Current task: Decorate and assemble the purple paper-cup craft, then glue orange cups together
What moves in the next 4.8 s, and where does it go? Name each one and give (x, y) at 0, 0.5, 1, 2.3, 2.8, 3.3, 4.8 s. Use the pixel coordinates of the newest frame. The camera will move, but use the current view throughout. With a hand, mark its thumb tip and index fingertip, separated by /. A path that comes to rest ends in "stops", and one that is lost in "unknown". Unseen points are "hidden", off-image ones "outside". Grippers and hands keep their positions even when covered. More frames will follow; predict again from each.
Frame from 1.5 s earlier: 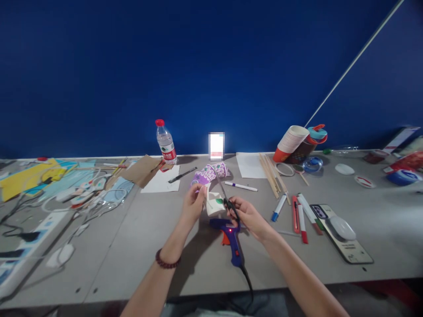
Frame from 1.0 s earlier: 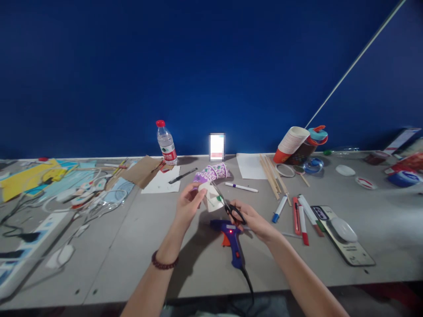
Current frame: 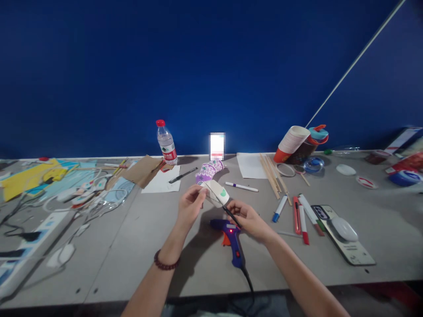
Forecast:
black scissors: (225, 208) (226, 208) (225, 210) (224, 210) (223, 213) (223, 215) (237, 197)
left hand: (208, 189)/(208, 194) (207, 189)/(207, 194) (208, 189)/(207, 194) (205, 187)/(205, 189) (206, 189)/(202, 191) (200, 188)/(198, 190) (220, 208)/(224, 206)
right hand: (224, 217)/(227, 214) (224, 217)/(226, 215) (223, 217)/(225, 215) (222, 216)/(225, 217) (223, 220)/(225, 217) (222, 221)/(225, 219) (232, 202)/(237, 196)

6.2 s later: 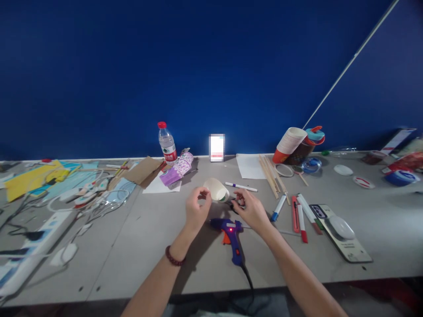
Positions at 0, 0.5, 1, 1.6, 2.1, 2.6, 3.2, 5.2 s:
white paper cup with green logo: (217, 190) (220, 193) (230, 186) (250, 159) stops
left hand: (208, 194)/(209, 194) (213, 199)/(216, 200) (211, 192)/(208, 190) (207, 188)/(206, 188) (208, 190)/(206, 189) (211, 192)/(213, 192) (209, 189)/(212, 186) (130, 205)/(131, 207)
right hand: (235, 202)/(232, 195) (230, 204)/(229, 205) (238, 199)/(236, 200) (253, 166)/(251, 166) (247, 175)/(246, 172) (241, 188)/(240, 189) (236, 185)/(233, 182) unknown

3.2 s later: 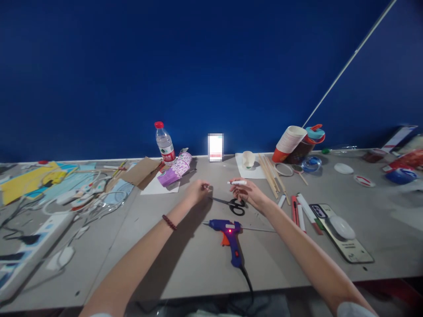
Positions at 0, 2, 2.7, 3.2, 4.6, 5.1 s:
white marker with purple tip: (238, 182) hidden (222, 177) (217, 178) stops
left hand: (208, 190)/(211, 187) (126, 208)/(127, 210) (206, 195)/(209, 195) stops

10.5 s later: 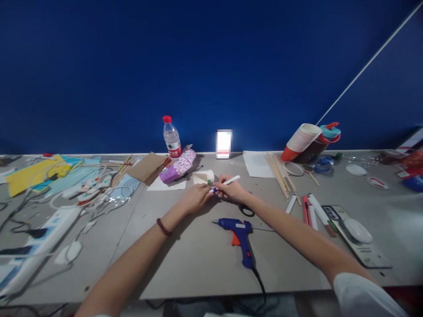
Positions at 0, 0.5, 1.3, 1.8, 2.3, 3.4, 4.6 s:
purple decorated paper-cup craft: (179, 166) (179, 166) (179, 166) (179, 166) (179, 166) (187, 152) (200, 191)
white marker with purple tip: (227, 182) (223, 181) (222, 183) (220, 163) (220, 170) (230, 175) (230, 175)
blue hot glue gun: (241, 233) (241, 233) (241, 233) (241, 233) (241, 233) (240, 232) (285, 199)
left hand: (212, 193)/(214, 193) (212, 192)/(211, 195) (212, 193)/(213, 193) (214, 197)/(213, 198) (196, 180)/(199, 175) (181, 166)/(179, 153) (172, 189)/(183, 183)
right hand: (211, 184)/(219, 186) (209, 183)/(218, 185) (209, 185)/(216, 187) (221, 169)/(217, 165) (227, 174)/(222, 171) (243, 245)/(257, 262) (271, 216)/(274, 218)

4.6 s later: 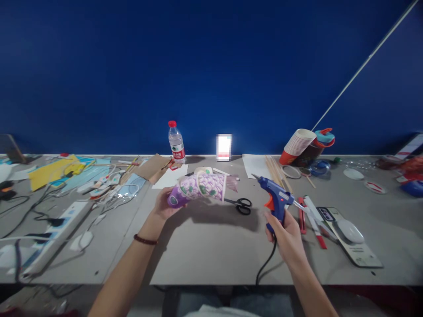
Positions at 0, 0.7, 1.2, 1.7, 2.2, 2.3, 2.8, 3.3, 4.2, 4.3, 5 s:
purple decorated paper-cup craft: (200, 188) (211, 196) (216, 198) (212, 199) (203, 200) stops
blue hot glue gun: (278, 197) (249, 185) (250, 186) (245, 190) (246, 193) (251, 195) (250, 210) (246, 212) stops
left hand: (175, 186)/(185, 181) (191, 178)/(194, 183) (204, 183)/(203, 185) (204, 183)/(214, 185) (195, 182)/(212, 186) (196, 184)/(211, 186) (197, 186)/(213, 191) (198, 186)/(211, 189) stops
right hand: (264, 212)/(268, 215) (243, 202)/(233, 196) (241, 201)/(235, 198) (236, 203)/(232, 200) (244, 199)/(244, 205) (246, 201)/(246, 209) (239, 212)/(235, 215) (234, 214)/(239, 224) (233, 215)/(237, 223) (232, 216)/(237, 223) (232, 218)/(238, 226)

